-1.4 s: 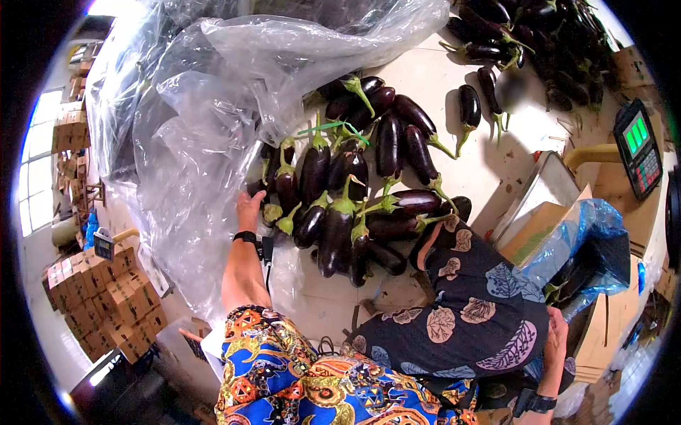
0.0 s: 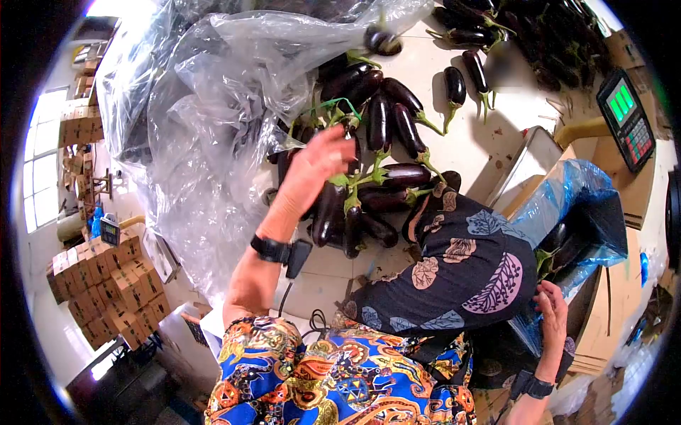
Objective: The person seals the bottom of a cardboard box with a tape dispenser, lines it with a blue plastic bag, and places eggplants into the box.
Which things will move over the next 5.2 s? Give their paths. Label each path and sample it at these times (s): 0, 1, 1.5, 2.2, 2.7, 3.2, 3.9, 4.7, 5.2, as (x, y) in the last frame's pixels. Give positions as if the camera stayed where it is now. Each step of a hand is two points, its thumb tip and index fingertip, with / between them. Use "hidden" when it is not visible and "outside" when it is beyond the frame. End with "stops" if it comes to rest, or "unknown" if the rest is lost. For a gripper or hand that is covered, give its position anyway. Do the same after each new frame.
small dark purple eggplant: (383, 40) (427, 37) stops
short glossy purple eggplant: hidden (307, 192) (404, 39) hidden hidden hidden hidden hidden hidden
long purple eggplant with green stem: hidden hidden hidden (275, 194) (318, 183) (333, 185) hidden hidden (342, 202)
left hand: (341, 154)/(341, 131) (308, 206)/(298, 191) (288, 146)/(295, 128) (260, 181)/(265, 177) (277, 149)/(288, 146) (319, 150)/(326, 153) (358, 163)/(358, 165) (376, 172)/(372, 173) (335, 168)/(329, 167)
right hand: (544, 294)/(543, 284) (538, 297)/(538, 288) (539, 295)/(538, 286) (538, 297)/(537, 286) (551, 301)/(551, 290) (556, 317)/(557, 304) (579, 317)/(582, 302) (576, 310)/(586, 294) (564, 293)/(569, 281)

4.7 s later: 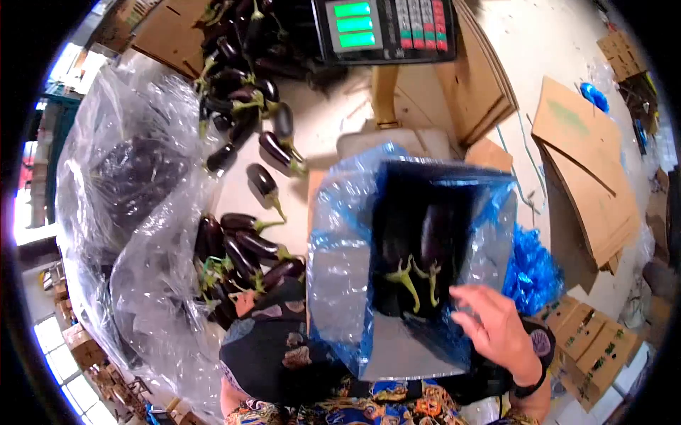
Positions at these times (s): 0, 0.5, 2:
left hand: (255, 295)/(258, 294) (226, 316)/(228, 313) (246, 329)/(240, 318)
right hand: (459, 315)/(459, 290) (447, 294)/(447, 275) (443, 310)/(446, 292)

